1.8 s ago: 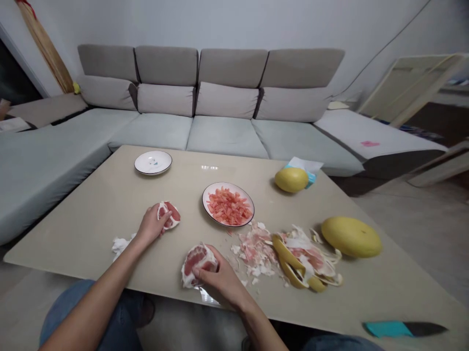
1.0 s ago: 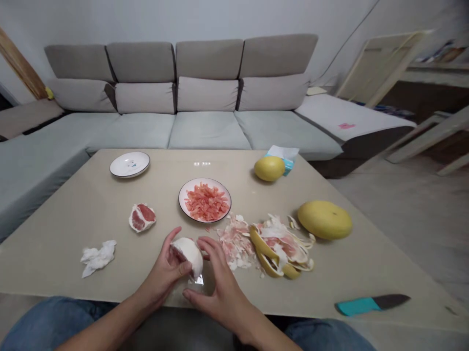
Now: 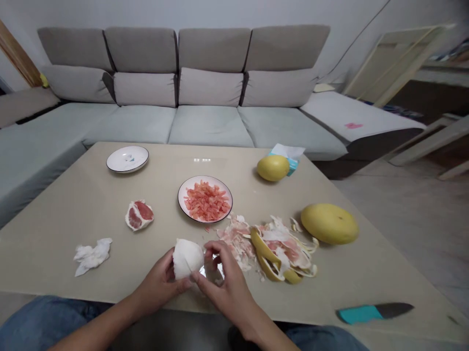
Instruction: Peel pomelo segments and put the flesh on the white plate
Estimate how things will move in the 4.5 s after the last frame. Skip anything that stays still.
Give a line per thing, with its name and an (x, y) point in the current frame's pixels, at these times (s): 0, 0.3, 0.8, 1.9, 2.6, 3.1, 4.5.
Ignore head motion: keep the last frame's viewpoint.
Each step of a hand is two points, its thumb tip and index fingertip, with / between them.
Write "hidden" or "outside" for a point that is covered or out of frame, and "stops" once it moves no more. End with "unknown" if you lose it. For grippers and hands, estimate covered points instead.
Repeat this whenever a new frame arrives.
large pomelo wedge with white pith: (188, 259) (191, 263) (194, 261) (188, 260) (181, 259) (181, 263) (183, 273)
left hand: (193, 279)/(195, 251) (197, 281)/(197, 256) (202, 281)/(200, 256) (187, 276)/(194, 260) (189, 267)/(182, 241) (189, 270)/(182, 244) (184, 283)/(193, 264)
right hand: (195, 272)/(202, 249) (200, 272)/(199, 264) (207, 266)/(207, 268) (197, 272)/(197, 250) (207, 272)/(197, 264) (207, 272)/(201, 278) (207, 281)/(199, 283)

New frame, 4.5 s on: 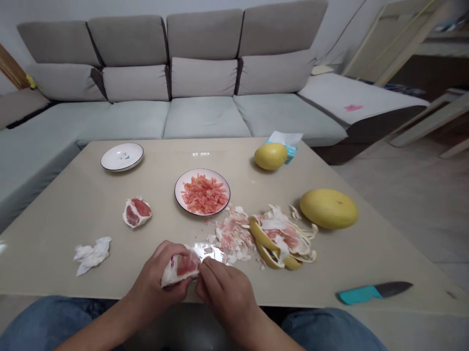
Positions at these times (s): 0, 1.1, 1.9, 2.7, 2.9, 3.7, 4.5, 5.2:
large pomelo wedge with white pith: (181, 267) (178, 269) (171, 267) (178, 267) (179, 266) (178, 260) (183, 276) (181, 275)
left hand: (182, 277)/(190, 258) (182, 277)/(185, 258) (175, 276)/(171, 241) (189, 275)/(187, 246) (184, 278)/(192, 248) (187, 263)/(180, 239) (187, 286)/(197, 264) (187, 292)/(190, 262)
right hand: (205, 274)/(197, 276) (203, 273)/(203, 273) (217, 249)/(228, 261) (215, 255)/(208, 253) (194, 279)/(199, 290) (211, 272)/(214, 291) (202, 272)/(190, 270) (207, 276)/(205, 281)

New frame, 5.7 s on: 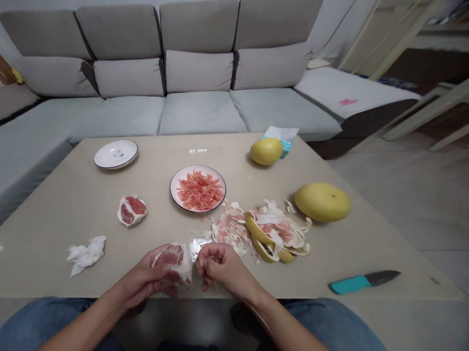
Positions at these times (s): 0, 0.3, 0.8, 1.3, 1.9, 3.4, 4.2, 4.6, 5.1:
large pomelo wedge with white pith: (172, 266) (170, 252) (172, 254) (175, 263) (171, 262) (176, 274) (173, 270) (178, 272) (161, 285)
left hand: (173, 268)/(182, 251) (175, 260)/(176, 240) (177, 261)/(173, 238) (180, 271)/(178, 247) (169, 268)/(174, 242) (176, 278)/(181, 257) (167, 270)/(176, 251) (173, 272)/(179, 258) (156, 275)/(177, 265)
right hand: (199, 265)/(201, 268) (214, 246)/(219, 260) (197, 259)/(191, 257) (203, 270)/(203, 275) (200, 271)/(205, 270) (195, 290)/(196, 297) (192, 287)/(199, 295) (200, 282)/(202, 290) (219, 243)/(222, 256)

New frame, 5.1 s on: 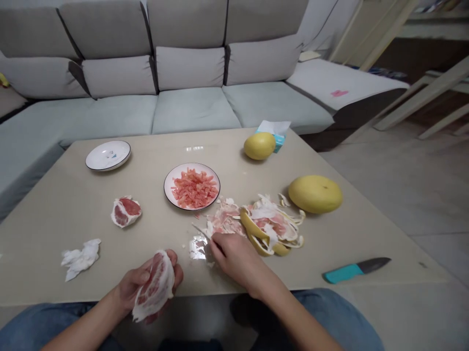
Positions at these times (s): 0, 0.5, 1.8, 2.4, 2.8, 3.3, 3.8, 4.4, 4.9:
large pomelo wedge with white pith: (155, 286) (152, 278) (166, 281) (170, 270) (172, 275) (168, 274) (174, 281) (168, 275) (168, 269)
strip of white pith: (202, 232) (193, 243) (214, 238) stops
left hand: (149, 276)/(171, 265) (159, 242)/(170, 260) (170, 262)/(169, 260) (178, 281)/(167, 246) (176, 293)/(172, 253) (168, 278)/(169, 248) (179, 288)/(179, 258) (171, 293)/(175, 244) (170, 279)/(175, 238)
right hand: (213, 240)/(216, 253) (200, 254)/(209, 273) (182, 292)/(184, 303) (183, 286)/(186, 292) (191, 280)/(191, 287) (183, 278)/(177, 268) (191, 271)/(188, 278) (220, 234)/(210, 232) (227, 226)/(229, 234)

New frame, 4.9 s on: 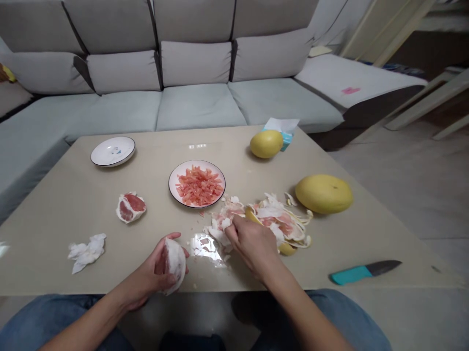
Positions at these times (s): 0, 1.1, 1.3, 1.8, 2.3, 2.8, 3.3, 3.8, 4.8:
large pomelo wedge with white pith: (174, 265) (178, 266) (181, 261) (182, 264) (181, 270) (171, 272) (161, 254) (160, 254) (169, 259)
left hand: (177, 275)/(180, 235) (179, 274)/(183, 239) (177, 275)/(187, 244) (180, 276)/(189, 251) (176, 279)/(186, 255) (181, 282)/(172, 248) (163, 267)/(167, 227) (155, 243)/(167, 234) (172, 255)/(167, 243)
right hand: (233, 224)/(235, 232) (189, 264)/(183, 260) (191, 266)/(186, 268) (198, 268)/(195, 274) (194, 270)/(196, 272) (194, 267)/(191, 267) (223, 229)/(222, 238) (229, 225)/(227, 228) (193, 271)/(194, 277)

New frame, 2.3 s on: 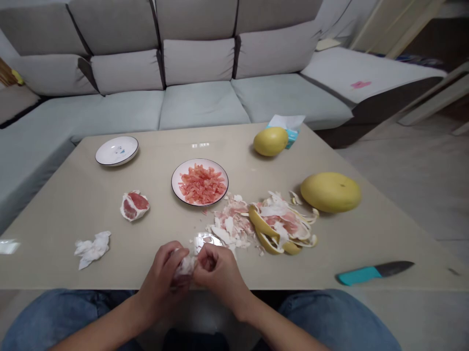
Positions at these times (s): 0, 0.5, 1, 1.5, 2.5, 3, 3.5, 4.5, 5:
large pomelo wedge with white pith: (184, 267) (174, 269) (164, 251) (163, 252) (172, 256) (171, 260) (172, 257) (177, 264) (173, 261)
left hand: (180, 276)/(188, 253) (184, 279)/(175, 246) (166, 264)/(169, 225) (158, 240)/(170, 232) (175, 252)/(170, 241) (165, 252)/(173, 239) (172, 263)/(171, 231) (181, 273)/(179, 238) (175, 271)/(176, 234)
right hand: (197, 268)/(199, 270) (196, 264)/(194, 265) (226, 228)/(225, 237) (231, 224)/(230, 227) (196, 268)/(197, 275) (219, 239)/(210, 238) (190, 274)/(193, 281) (200, 266)/(196, 272) (223, 238)/(221, 241)

